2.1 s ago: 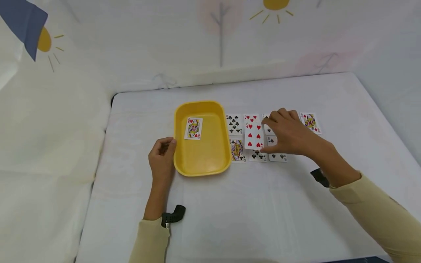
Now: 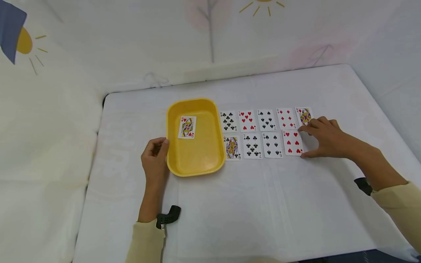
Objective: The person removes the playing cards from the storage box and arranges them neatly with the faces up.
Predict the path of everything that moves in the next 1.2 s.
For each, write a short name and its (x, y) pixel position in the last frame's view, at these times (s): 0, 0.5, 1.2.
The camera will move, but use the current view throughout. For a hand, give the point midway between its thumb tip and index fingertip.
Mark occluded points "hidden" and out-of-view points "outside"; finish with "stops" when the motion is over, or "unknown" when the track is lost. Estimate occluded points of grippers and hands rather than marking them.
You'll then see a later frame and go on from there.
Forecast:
right hand: (304, 146) (301, 145) (261, 132)

